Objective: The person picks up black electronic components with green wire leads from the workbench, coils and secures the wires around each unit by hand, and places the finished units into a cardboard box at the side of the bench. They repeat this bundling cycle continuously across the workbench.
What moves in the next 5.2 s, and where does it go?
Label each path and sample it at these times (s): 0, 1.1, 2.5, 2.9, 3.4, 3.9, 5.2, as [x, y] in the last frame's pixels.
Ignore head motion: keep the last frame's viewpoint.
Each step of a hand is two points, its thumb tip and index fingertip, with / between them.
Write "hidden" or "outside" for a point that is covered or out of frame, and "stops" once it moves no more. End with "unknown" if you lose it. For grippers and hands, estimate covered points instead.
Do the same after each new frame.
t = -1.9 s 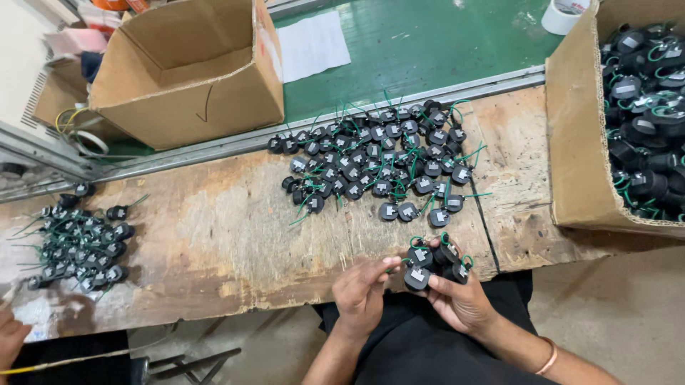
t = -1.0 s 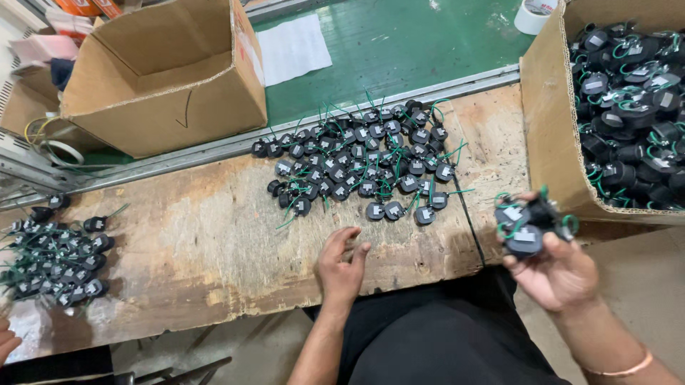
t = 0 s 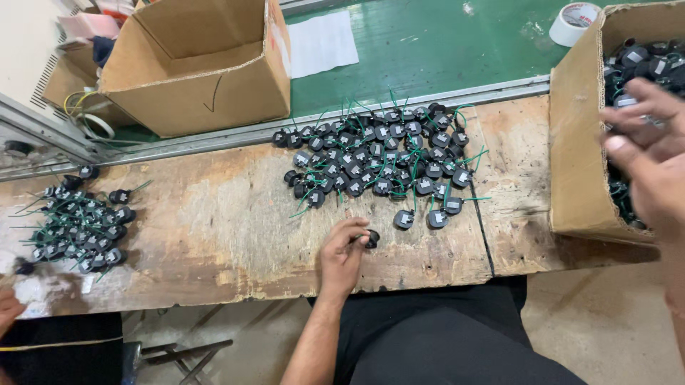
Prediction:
black component with green wire: [369, 238] [426, 297] [419, 297] [414, 295] [419, 293] hidden hidden
black component with green wire: [355, 187] [355, 187] [355, 187] [355, 187] [382, 233] [412, 283] [440, 280]
black component with green wire: hidden hidden hidden hidden hidden [370, 187] [383, 250]
left hand: [369, 238]/[368, 234] [400, 232]/[398, 226] [418, 272]/[421, 266] [418, 285]/[399, 279] [368, 196]/[365, 184] [407, 264]/[406, 254] [379, 239]/[382, 231]
right hand: [601, 147]/[614, 116] [410, 306]/[414, 288] [403, 311]/[402, 282] [405, 303]/[404, 282] [409, 304]/[403, 278] [404, 302]/[400, 267] [417, 288]/[413, 256]

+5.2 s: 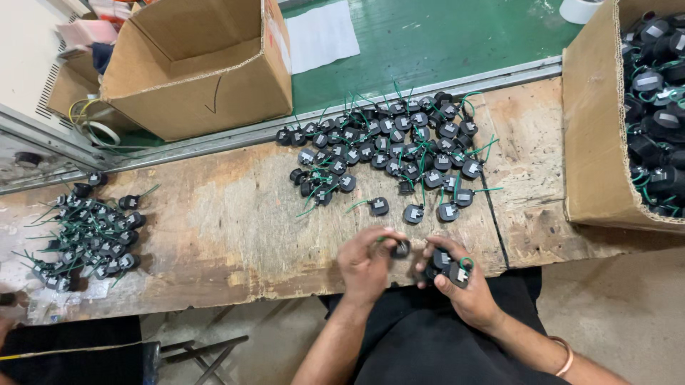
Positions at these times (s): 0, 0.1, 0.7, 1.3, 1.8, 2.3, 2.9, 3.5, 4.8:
black component with green wire: [458, 275] [449, 284] [445, 300] [474, 268] [474, 277] [487, 270] [476, 262] [478, 271] [512, 271]
black component with green wire: [399, 248] [423, 279] [425, 290] [458, 248] [455, 260] [471, 254] [466, 243] [468, 250] [498, 251]
black component with green wire: [379, 206] [379, 206] [379, 206] [400, 239] [431, 270] [447, 265] [442, 243] [441, 250] [466, 246]
black component with green wire: [413, 214] [413, 214] [413, 214] [413, 214] [413, 214] [414, 215] [434, 279] [443, 278] [457, 270]
left hand: [394, 236]/[397, 228] [415, 253]/[418, 246] [421, 277]/[398, 272] [387, 240]/[387, 235] [420, 267]/[420, 259] [423, 231]/[412, 223] [434, 262]/[430, 246] [434, 273]/[436, 269] [416, 265]/[402, 255]
right hand: [435, 284]/[429, 252] [426, 292]/[418, 258] [417, 306]/[417, 280] [455, 269]/[447, 238] [444, 281]/[445, 250] [464, 273]/[460, 244] [456, 268]/[454, 234] [446, 272]/[457, 239] [482, 273]/[492, 239]

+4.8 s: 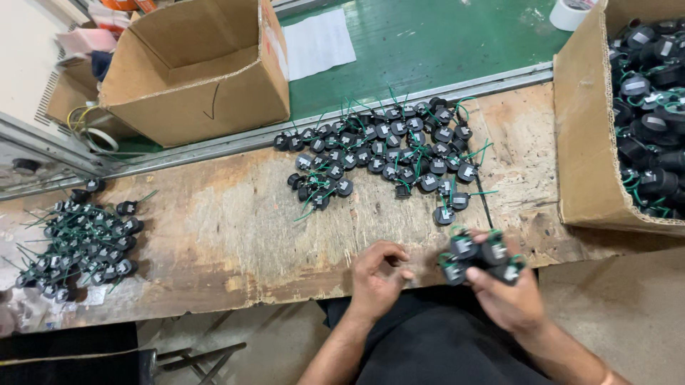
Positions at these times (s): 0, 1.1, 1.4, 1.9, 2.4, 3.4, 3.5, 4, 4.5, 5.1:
black component with green wire: [391, 171] [394, 225] [424, 279] [432, 273] [447, 273] [432, 281] [428, 279] [422, 285] [426, 291] [431, 291]
black component with green wire: [320, 200] [320, 200] [320, 200] [320, 200] [320, 200] [320, 200] [326, 204] [359, 226] [355, 226] [413, 290]
black component with green wire: hidden hidden hidden hidden hidden [295, 179] [294, 178] [308, 193] stops
left hand: [413, 267]/[399, 257] [386, 216]/[388, 212] [417, 259]/[421, 252] [414, 230]/[408, 221] [364, 183]/[369, 170] [322, 215]/[311, 210] [322, 204]/[299, 187] [359, 231]/[332, 204] [344, 222]/[328, 205] [397, 269]/[401, 262]
right hand: [478, 274]/[488, 240] [476, 254]/[471, 205] [420, 293]/[412, 278] [420, 285]/[420, 267] [429, 282]/[424, 251] [418, 294]/[416, 274] [417, 292]/[412, 268] [416, 293]/[403, 280] [416, 294]/[405, 285] [413, 308]/[407, 278]

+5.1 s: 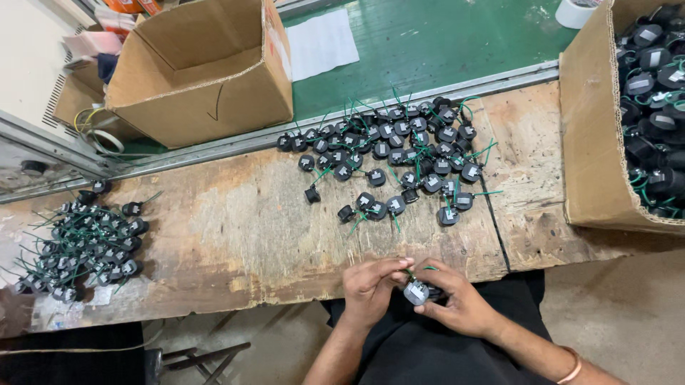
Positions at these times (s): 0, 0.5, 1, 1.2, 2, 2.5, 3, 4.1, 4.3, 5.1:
black component with green wire: [417, 292] [420, 293] [457, 287] [443, 284] [449, 296] [461, 269] [462, 276] [454, 269] [460, 274] [472, 276]
black component with green wire: [346, 214] [346, 214] [335, 218] [406, 282] [426, 289] [441, 258] [438, 259] [439, 249] [444, 255] [456, 261]
black component with green wire: [365, 201] [365, 201] [365, 201] [365, 201] [365, 201] [367, 235] [422, 282] [417, 253] [425, 258] [431, 265]
black component with green wire: [312, 195] [312, 195] [312, 195] [312, 195] [312, 195] [312, 195] [312, 195] [410, 283] [421, 278] [434, 289]
left hand: [401, 271]/[405, 264] [411, 280]/[397, 275] [337, 219]/[337, 209] [390, 263]/[395, 254] [397, 239]/[381, 232] [367, 227]/[368, 222] [414, 284]/[406, 273] [396, 262]/[392, 255] [415, 262]/[413, 257] [359, 232]/[344, 223]
right hand: [417, 309]/[412, 279] [419, 305]/[419, 280] [425, 299]/[436, 282] [418, 296]/[412, 267] [418, 308]/[415, 282] [441, 274]/[430, 249] [437, 284]/[430, 248] [438, 276]/[431, 241] [436, 282]/[434, 247] [448, 284]/[443, 254]

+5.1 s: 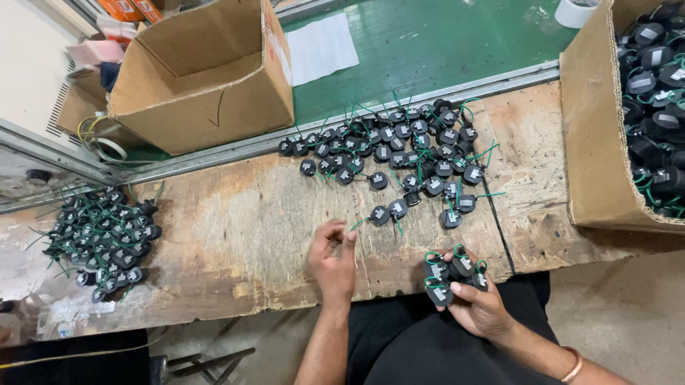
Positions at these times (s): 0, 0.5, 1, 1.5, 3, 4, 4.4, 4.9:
black component with green wire: [478, 279] [458, 280] [456, 284] [456, 288] hidden hidden hidden hidden
black component with green wire: [461, 264] [438, 258] [434, 257] [439, 258] hidden hidden hidden hidden
black component with green wire: [436, 268] [419, 270] hidden hidden hidden hidden hidden hidden
black component with green wire: [440, 293] [420, 292] hidden hidden hidden hidden hidden hidden
black component with green wire: [380, 215] [377, 232] [418, 283] [432, 280] hidden hidden hidden hidden
black component with green wire: [398, 209] [398, 209] [398, 209] [398, 209] [373, 217] [425, 288] [439, 281] [438, 292]
left hand: [363, 236]/[348, 228] [366, 244]/[364, 240] [414, 276]/[420, 267] [434, 268]/[424, 267] [365, 221]/[366, 212] [422, 279]/[418, 270] [368, 221]/[362, 206] [331, 161]/[320, 142]
right hand: [453, 288]/[448, 257] [439, 285]/[430, 245] [431, 293]/[428, 247] [426, 296]/[438, 246] unknown

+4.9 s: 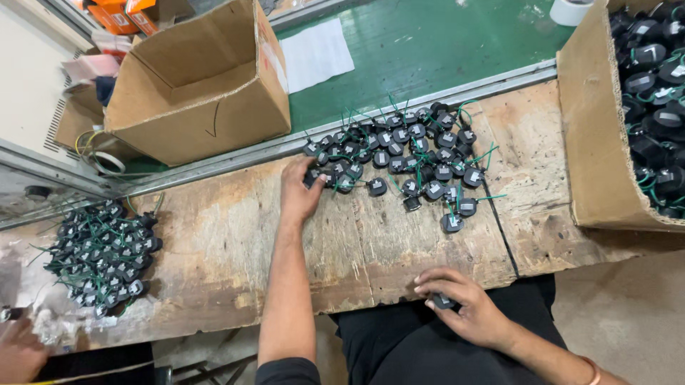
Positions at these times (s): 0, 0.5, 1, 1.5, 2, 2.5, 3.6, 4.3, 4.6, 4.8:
black component with green wire: [443, 301] [440, 307] [443, 320] hidden hidden hidden hidden hidden hidden hidden
black component with green wire: hidden [341, 233] [342, 235] [428, 304] [432, 309] [437, 306] [441, 291] [450, 299] [451, 298] hidden
black component with green wire: hidden [347, 217] [347, 217] [347, 217] [347, 217] [347, 217] [324, 246] [434, 306] [438, 307] [428, 320]
left hand: [330, 169]/[318, 151] [330, 249]/[338, 237] [346, 252]/[345, 240] [424, 283]/[425, 275] [432, 294]/[412, 291] [357, 230]/[354, 218] [321, 252]/[322, 246] [428, 289]/[428, 282] [432, 317]/[422, 298] [434, 308]/[413, 297]
right hand: [431, 306]/[421, 292] [425, 314]/[418, 306] [426, 325]/[419, 317] [419, 322]/[411, 293] [420, 320]/[421, 298] [427, 318]/[417, 291] [424, 300]/[415, 289] [438, 323]/[428, 293] [433, 331]/[433, 296] [429, 338]/[427, 302]

